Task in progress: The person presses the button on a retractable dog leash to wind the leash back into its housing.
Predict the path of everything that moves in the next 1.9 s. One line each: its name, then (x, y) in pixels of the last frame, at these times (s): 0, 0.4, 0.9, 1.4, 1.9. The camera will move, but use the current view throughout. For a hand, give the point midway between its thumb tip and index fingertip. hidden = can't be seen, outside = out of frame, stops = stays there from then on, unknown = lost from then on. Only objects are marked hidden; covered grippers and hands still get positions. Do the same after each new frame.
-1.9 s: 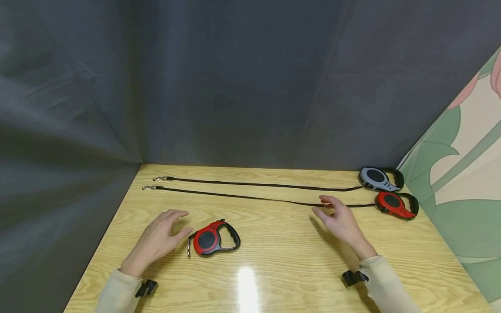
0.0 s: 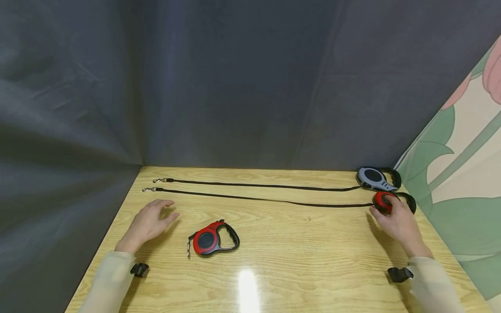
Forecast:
left hand: (181, 207) (174, 199) (166, 190) (162, 193) (161, 200)
right hand: (385, 202) (392, 205) (393, 209) (397, 213) (399, 215)

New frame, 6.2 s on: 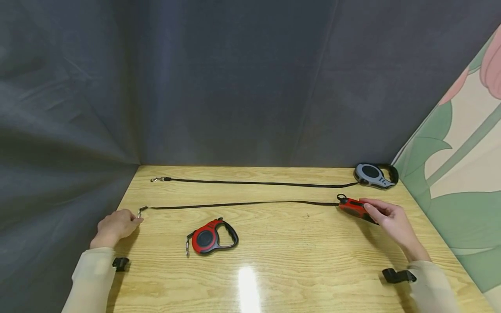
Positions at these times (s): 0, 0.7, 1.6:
red retractable dog leash: (357, 209) (360, 210) (369, 210)
left hand: (145, 222) (135, 208) (124, 205)
right hand: (369, 203) (372, 204) (383, 203)

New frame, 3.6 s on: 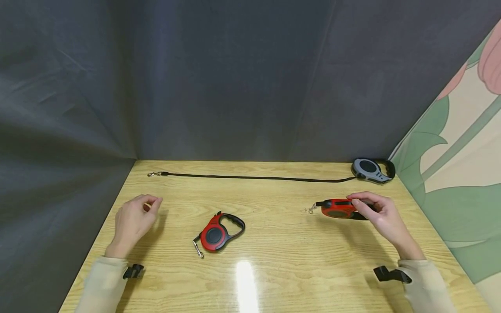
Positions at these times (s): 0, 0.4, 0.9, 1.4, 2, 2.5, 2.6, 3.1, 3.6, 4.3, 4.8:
red retractable dog leash: (341, 209) (328, 212) (303, 216) (279, 227) (261, 243) (259, 252) (258, 251) (252, 253) stops
left hand: (165, 201) (190, 206) (231, 220) (254, 228) (264, 245) (259, 251) (258, 251) (254, 256) (250, 259) (245, 243) (221, 221)
right hand: (356, 201) (344, 206) (319, 210) (294, 222) (275, 226) (271, 229) (272, 227) (271, 250) (269, 251) (280, 231) (310, 206)

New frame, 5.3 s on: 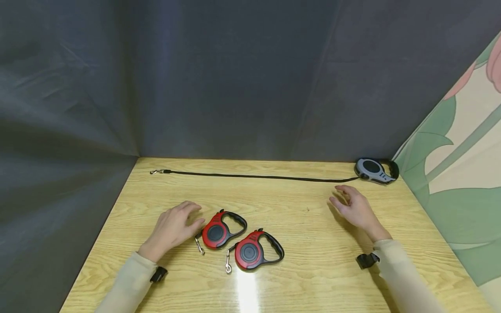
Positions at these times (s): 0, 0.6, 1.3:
left hand: (208, 214) (196, 207) unknown
right hand: (339, 193) (371, 183) unknown

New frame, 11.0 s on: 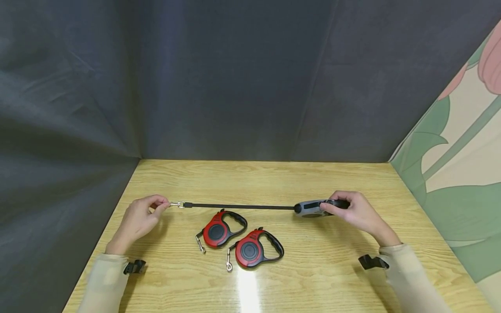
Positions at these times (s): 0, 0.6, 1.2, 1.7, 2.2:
grey retractable dog leash: (314, 208) (307, 208) (298, 208) (293, 208) (287, 208)
left hand: (173, 204) (177, 206) (186, 206) (193, 208) (201, 210)
right hand: (331, 209) (324, 207) (314, 207) (309, 208) (303, 208)

